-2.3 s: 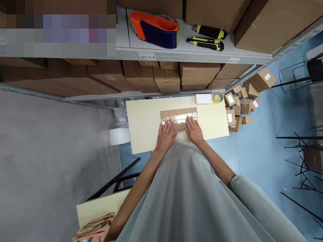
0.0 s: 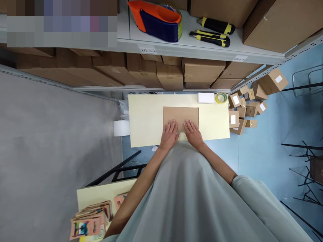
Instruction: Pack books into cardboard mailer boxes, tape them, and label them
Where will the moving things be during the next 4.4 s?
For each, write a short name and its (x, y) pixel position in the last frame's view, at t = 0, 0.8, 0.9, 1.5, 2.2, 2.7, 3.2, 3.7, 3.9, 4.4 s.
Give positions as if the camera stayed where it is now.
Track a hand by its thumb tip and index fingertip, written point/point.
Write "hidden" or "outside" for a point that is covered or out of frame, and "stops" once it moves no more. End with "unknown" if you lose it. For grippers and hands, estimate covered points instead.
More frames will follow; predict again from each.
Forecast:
left hand: (179, 132)/(178, 123) (166, 126)/(163, 121) (165, 123)/(164, 120) (173, 136)/(168, 127) (166, 122)/(166, 121) (167, 123)/(167, 121) (167, 123)/(166, 121) (168, 119)/(169, 121) (170, 117)/(166, 114) (206, 103)/(208, 100)
right hand: (186, 132)/(184, 123) (199, 120)/(200, 117) (199, 119)/(199, 119) (194, 133)/(197, 123) (197, 120)/(197, 123) (198, 121)/(198, 118) (198, 121)/(197, 118) (198, 118)/(198, 114) (201, 116)/(199, 113) (213, 101)/(210, 103)

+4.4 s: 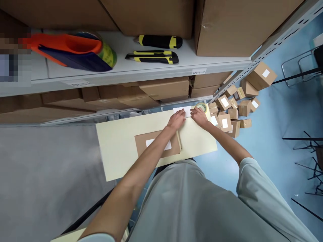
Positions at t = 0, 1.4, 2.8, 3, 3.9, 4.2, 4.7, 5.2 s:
white adhesive shipping label: (184, 112) (184, 110) (166, 114) (166, 113) (138, 124) (140, 152) (146, 158) (144, 158)
left hand: (184, 119)/(187, 115) (186, 114)/(188, 115) (156, 120)/(157, 121) (156, 117)/(158, 118) (130, 132)/(131, 134) (127, 162)/(127, 161) (129, 172)/(139, 165) (131, 182)/(139, 175)
right hand: (192, 116)/(189, 118) (190, 111)/(190, 110) (177, 119)/(180, 117) (177, 119)/(179, 117) unknown

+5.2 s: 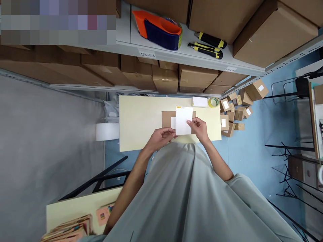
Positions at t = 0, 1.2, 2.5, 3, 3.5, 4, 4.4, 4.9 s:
white adhesive shipping label: (184, 121) (174, 121) (183, 129) (190, 126) (185, 129) (182, 126) (181, 129) (183, 131)
white label backing paper: hidden hidden (172, 132) (108, 119) hidden hidden hidden hidden
left hand: (178, 134)/(175, 135) (165, 135)/(163, 136) (163, 135)/(163, 135) (110, 127)/(113, 128) unknown
right hand: (187, 121)/(190, 124) (177, 121)/(180, 124) (192, 130)/(191, 131) (197, 131)/(196, 131) (192, 133)/(190, 133) (187, 137)/(185, 139) (187, 134)/(188, 135) (189, 130)/(190, 131)

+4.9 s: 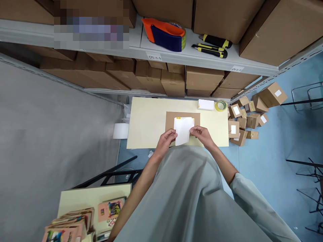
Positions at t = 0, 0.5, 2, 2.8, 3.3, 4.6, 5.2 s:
white adhesive shipping label: (183, 130) (187, 130) (177, 140) (184, 130) (181, 124) (185, 127) (185, 126)
left hand: (178, 134)/(176, 137) (181, 131)/(179, 129) (180, 138)/(178, 132) (181, 134)/(179, 138) (179, 128)/(178, 133) stops
right hand: (189, 130)/(190, 132) (193, 132)/(195, 134) (188, 143)/(187, 146) (190, 129)/(191, 129) (187, 121)/(187, 121) (192, 126)/(192, 127) (192, 125)/(192, 127)

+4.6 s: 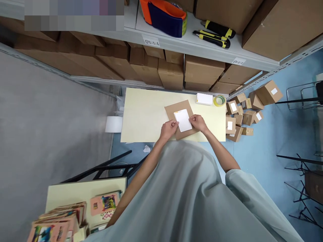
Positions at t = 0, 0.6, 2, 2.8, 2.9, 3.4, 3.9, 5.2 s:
left hand: (178, 123)/(177, 127) (177, 122)/(178, 126) (178, 122)/(177, 127) (178, 117)/(177, 125) (178, 116)/(177, 125) (180, 120)/(177, 126) (183, 132)/(178, 134) (182, 134)/(177, 134)
right hand: (190, 120)/(190, 121) (190, 119)/(189, 121) (189, 120)/(188, 120) (187, 111)/(191, 117) (186, 110)/(191, 116) (186, 114)/(190, 118) (187, 126)/(189, 121) (190, 129)/(197, 122)

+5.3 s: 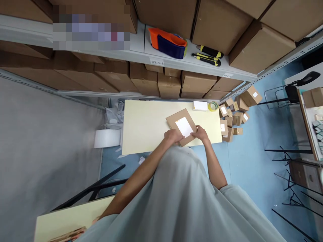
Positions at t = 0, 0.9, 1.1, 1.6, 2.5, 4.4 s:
brown cardboard mailer box: (183, 126) (163, 128) (163, 129) (158, 133) (158, 131) (178, 126)
white adhesive shipping label: (184, 127) (164, 129) (164, 128) (162, 120) hidden hidden
left hand: (185, 138)/(179, 139) (159, 144)/(154, 129) (158, 147)/(155, 135) (145, 134)/(143, 128) (153, 130)/(143, 118) (162, 129)/(162, 127)
right hand: (192, 134)/(196, 128) (173, 140)/(172, 134) (170, 142)/(172, 135) (169, 136)/(171, 135) (165, 129)/(175, 118) (195, 126)/(192, 123)

